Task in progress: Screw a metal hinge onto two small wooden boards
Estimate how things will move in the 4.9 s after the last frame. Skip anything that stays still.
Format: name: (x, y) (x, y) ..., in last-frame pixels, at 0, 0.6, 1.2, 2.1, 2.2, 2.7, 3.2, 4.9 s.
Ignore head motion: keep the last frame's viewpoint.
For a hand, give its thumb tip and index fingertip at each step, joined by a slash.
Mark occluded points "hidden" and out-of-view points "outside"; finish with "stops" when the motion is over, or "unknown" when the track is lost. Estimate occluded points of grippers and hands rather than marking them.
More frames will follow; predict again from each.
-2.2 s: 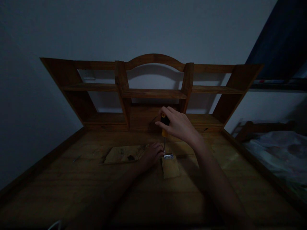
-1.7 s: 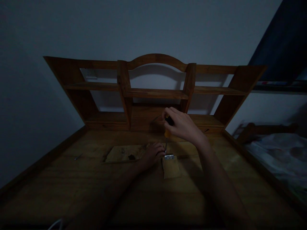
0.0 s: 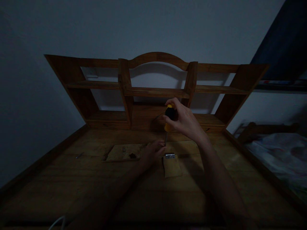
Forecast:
yellow and black screwdriver: (168, 121) (175, 117) (172, 118) (171, 118) (171, 118) (171, 119) (172, 120) (201, 109)
small metal screw: (165, 146) (162, 143) (159, 144) (160, 144) (159, 144) (159, 144) (158, 144) hidden
right hand: (168, 117)/(167, 107) (178, 107)/(181, 97) (174, 109)/(176, 99) (173, 110)/(175, 99) (173, 109)/(175, 99) (171, 110)/(175, 100) (170, 112)/(174, 102) (201, 99)/(209, 88)

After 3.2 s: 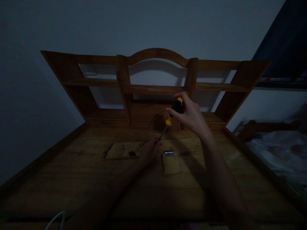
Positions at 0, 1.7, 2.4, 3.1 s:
yellow and black screwdriver: (171, 118) (200, 106) (193, 122) (207, 160)
small metal screw: (158, 142) hidden (83, 153) (83, 153)
right hand: (169, 110)/(174, 100) (201, 96)/(209, 84) (187, 117)/(188, 108) (205, 159)/(218, 159)

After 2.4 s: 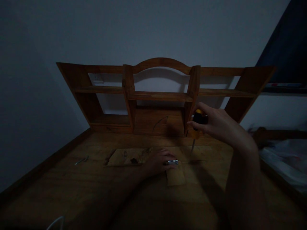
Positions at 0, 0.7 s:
yellow and black screwdriver: (197, 128) (215, 170)
left hand: (176, 168)/(179, 159) (170, 156)/(164, 156)
right hand: (191, 123)/(192, 113) (213, 169)/(227, 169)

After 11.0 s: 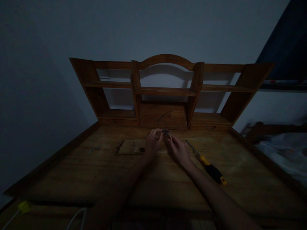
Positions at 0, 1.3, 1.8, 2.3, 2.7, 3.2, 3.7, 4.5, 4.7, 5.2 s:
left hand: (162, 134)/(162, 132) (163, 134)/(164, 136) (163, 134)/(164, 137) (162, 135)/(164, 138) (164, 135)/(164, 137) (163, 134)/(165, 135) (163, 134)/(165, 134) (165, 136)/(164, 134) (164, 135)/(164, 136) (163, 135)/(165, 138)
right hand: (170, 141)/(167, 135) (169, 142)/(167, 143) (169, 143)/(167, 142) (168, 139)/(165, 140) (169, 138)/(167, 136) (169, 139)/(168, 134) stops

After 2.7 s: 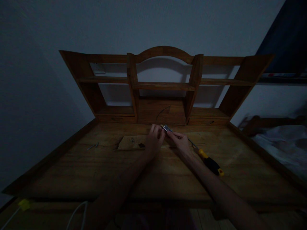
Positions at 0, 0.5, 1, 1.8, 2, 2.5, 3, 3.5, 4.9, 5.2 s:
right hand: (168, 133)/(166, 131) (168, 134)/(167, 129) (170, 134)/(168, 129) (170, 134)/(169, 128) (169, 135)/(168, 128) (169, 134)/(167, 128) (168, 135)/(166, 130) (167, 135)/(168, 130) (171, 134)/(170, 137) (171, 134)/(170, 136)

